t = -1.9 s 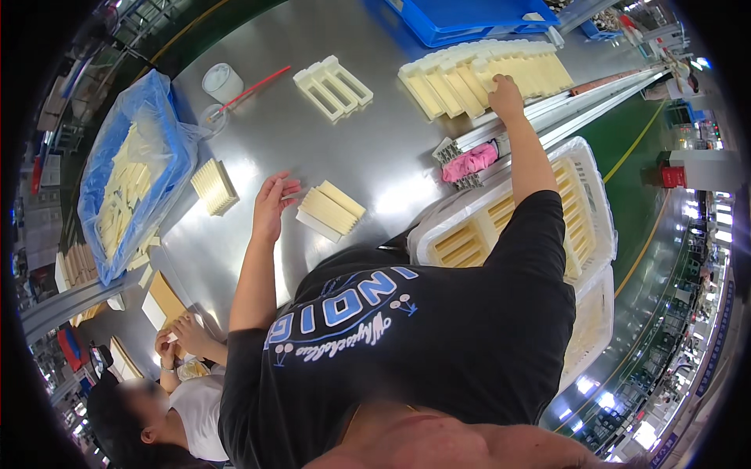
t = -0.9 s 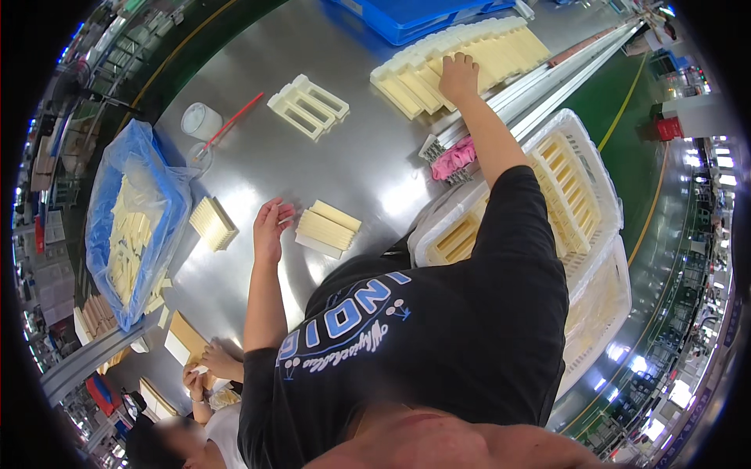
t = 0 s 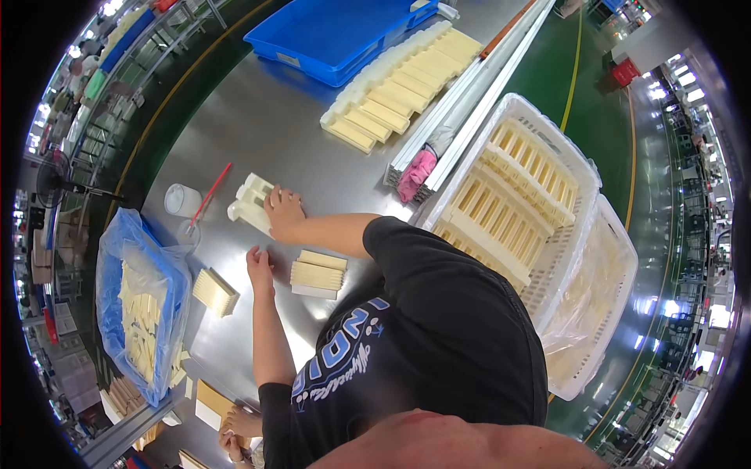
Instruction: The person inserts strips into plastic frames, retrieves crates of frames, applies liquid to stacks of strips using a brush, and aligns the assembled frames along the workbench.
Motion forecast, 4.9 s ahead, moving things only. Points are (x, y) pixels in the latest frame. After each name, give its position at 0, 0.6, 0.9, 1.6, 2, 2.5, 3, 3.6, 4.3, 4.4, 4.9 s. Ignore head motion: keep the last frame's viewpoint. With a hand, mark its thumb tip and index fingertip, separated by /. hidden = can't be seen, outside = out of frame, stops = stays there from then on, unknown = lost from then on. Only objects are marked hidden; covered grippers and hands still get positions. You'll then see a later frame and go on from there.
white plastic frame: (251, 218) (231, 263) (213, 322) (229, 320) (239, 312) (244, 299) (242, 302) (248, 288) (296, 184) (326, 151) (330, 153)
cream strip: (323, 259) (323, 259) (310, 263) (311, 250) (308, 246) (275, 268) (271, 268) (270, 268) (302, 183) (331, 153) (333, 156)
cream strip: (319, 269) (319, 269) (319, 269) (308, 257) (309, 268) stops
left hand: (263, 250)/(261, 245) (254, 247)/(252, 250) (250, 270)/(252, 268) (260, 266)/(269, 262) (267, 260)/(274, 258) (263, 255)/(271, 241) (260, 257)/(264, 241) (260, 254)/(264, 239) (274, 246)/(282, 234) (274, 250)/(279, 241) (286, 237)/(272, 224)
right hand: (274, 226)/(271, 194) (325, 262)/(322, 259) (325, 258)/(317, 249) (319, 253)/(314, 238) (313, 241)/(313, 232) (279, 257)/(272, 241) (282, 261)/(264, 236) (281, 258)/(263, 232) (315, 185)/(310, 173) (338, 152)/(334, 142) (323, 244)/(318, 232)

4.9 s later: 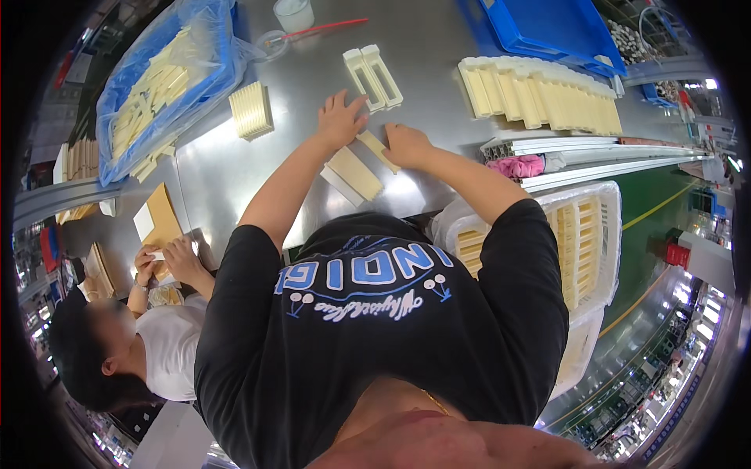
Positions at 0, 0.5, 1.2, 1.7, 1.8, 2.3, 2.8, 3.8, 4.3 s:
white plastic frame: (364, 81) (331, 77) (326, 114) (365, 106) (358, 115) (366, 108) (367, 108) (447, 86) hidden
cream strip: (378, 150) (384, 143) (399, 88) (415, 78) (402, 93) (367, 116) (368, 115) (447, 90) hidden
left hand: (364, 115)/(362, 94) (349, 95)/(331, 86) (340, 112)/(351, 115) (363, 122)/(360, 116) (357, 117)/(360, 115) (348, 111)/(359, 106) (348, 111)/(357, 103) (368, 93)/(392, 96) unknown
right hand: (391, 147)/(393, 134) (393, 147)/(394, 143) (411, 87)/(397, 77) (416, 82)/(405, 80) (405, 93)/(398, 96) (369, 124)/(374, 96) (369, 125)/(376, 86) (445, 100)/(448, 87) (491, 93)/(494, 84)

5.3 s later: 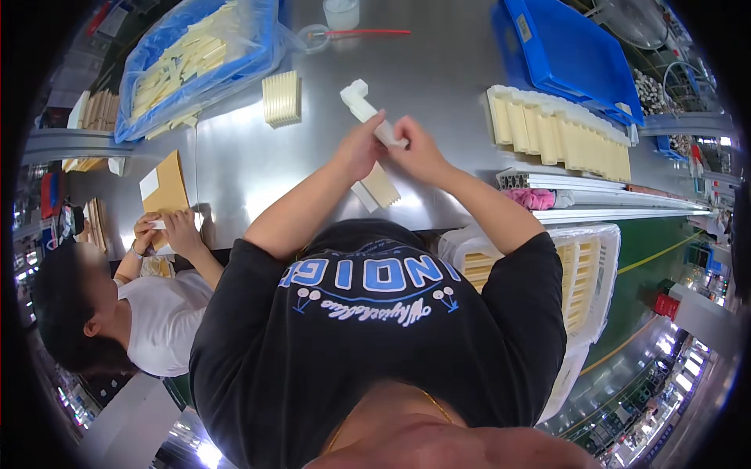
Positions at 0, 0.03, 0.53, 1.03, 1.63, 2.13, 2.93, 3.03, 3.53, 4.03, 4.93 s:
white plastic frame: (372, 116) (369, 117) (332, 132) (335, 135) (382, 122) (385, 122) (456, 103) (474, 107) (490, 114) stops
cream strip: (384, 185) (384, 185) (376, 175) (385, 154) (389, 134) (389, 130) (457, 108) (475, 111) (492, 118) stops
left hand: (381, 113)/(385, 118) (377, 114)/(382, 119) (332, 130)/(336, 132) (334, 133)/(340, 134) (369, 117)/(382, 113) (368, 117)/(381, 111) (388, 124)/(395, 121) (375, 128)/(381, 124) (292, 106)/(261, 95) (298, 102)/(264, 88) (324, 118)/(297, 97)
right hand: (392, 148)/(399, 135) (388, 153)/(394, 138) (384, 182)/(388, 170) (393, 166)/(393, 154) (386, 134)/(388, 124) (389, 134)/(399, 101) (448, 120)/(453, 109) (469, 117)/(473, 111) (411, 149)/(412, 141) (451, 149)/(455, 141) (504, 92)/(498, 83)

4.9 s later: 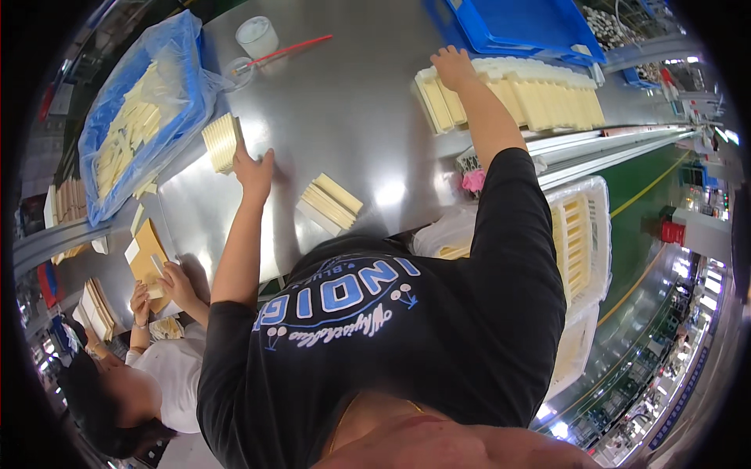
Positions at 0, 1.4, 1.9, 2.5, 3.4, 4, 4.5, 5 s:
white plastic frame: (447, 100) (409, 225) (322, 137) (312, 124) (419, 91) (422, 100) (408, 88) (408, 88)
cream strip: (448, 104) (383, 250) (315, 155) (314, 134) (422, 96) (421, 105) (406, 101) (406, 101)
stack of cream strips: (222, 142) (222, 146) (222, 146) (222, 146) (222, 146) (222, 146) (218, 137) (229, 157)
left hand: (269, 150)/(239, 138) (344, 271)/(367, 240) (328, 157)/(344, 154) (325, 141)/(327, 133) unknown
right hand: (446, 68)/(438, 61) (454, 160)/(461, 86) (411, 122)/(416, 85) (342, 168)/(343, 141) (421, 110)/(426, 101) (418, 108)/(423, 96) (347, 121)/(346, 111) (327, 128)/(325, 118)

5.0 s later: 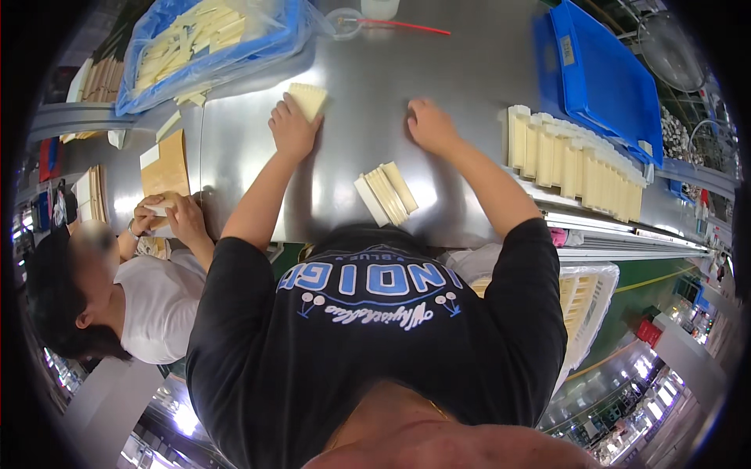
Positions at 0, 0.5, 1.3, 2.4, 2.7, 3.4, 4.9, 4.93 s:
stack of cream strips: (306, 102) (320, 104) (317, 102) (317, 101) (320, 101) (361, 106) (359, 134) (359, 134)
red-handled brush: (399, 25) (398, 25) (414, 9) outside outside (475, 82) (493, 141) (494, 143)
left hand: (317, 115)/(283, 94) (332, 123)/(301, 97) (329, 121)/(300, 95) (330, 123)/(302, 96) (332, 123)/(300, 94) (357, 120)/(335, 76) (354, 139)/(325, 91) (353, 139)/(325, 92)
right hand: (412, 118)/(414, 107) (414, 33)/(413, 27) (417, 25)/(405, 9) outside outside (519, 83)/(501, 81) unknown

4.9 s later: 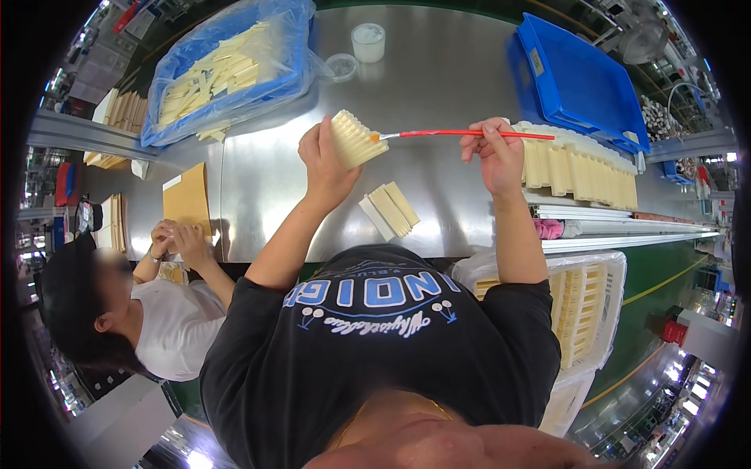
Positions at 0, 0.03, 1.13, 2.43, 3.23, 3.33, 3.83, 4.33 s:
stack of cream strips: (356, 140) (356, 140) (340, 134) (337, 134) (326, 130) (326, 130) (324, 148) (328, 166)
red-handled brush: (462, 133) (462, 134) (444, 171) (441, 174) (447, 170) (450, 171) (455, 108) (384, 82)
left hand: (355, 159)/(329, 117) (355, 159)/(328, 117) (321, 116)/(354, 125) (315, 117)/(348, 122) (296, 114)/(337, 117) (296, 114)/(337, 117) (300, 132)/(335, 136) (308, 151)/(337, 159)

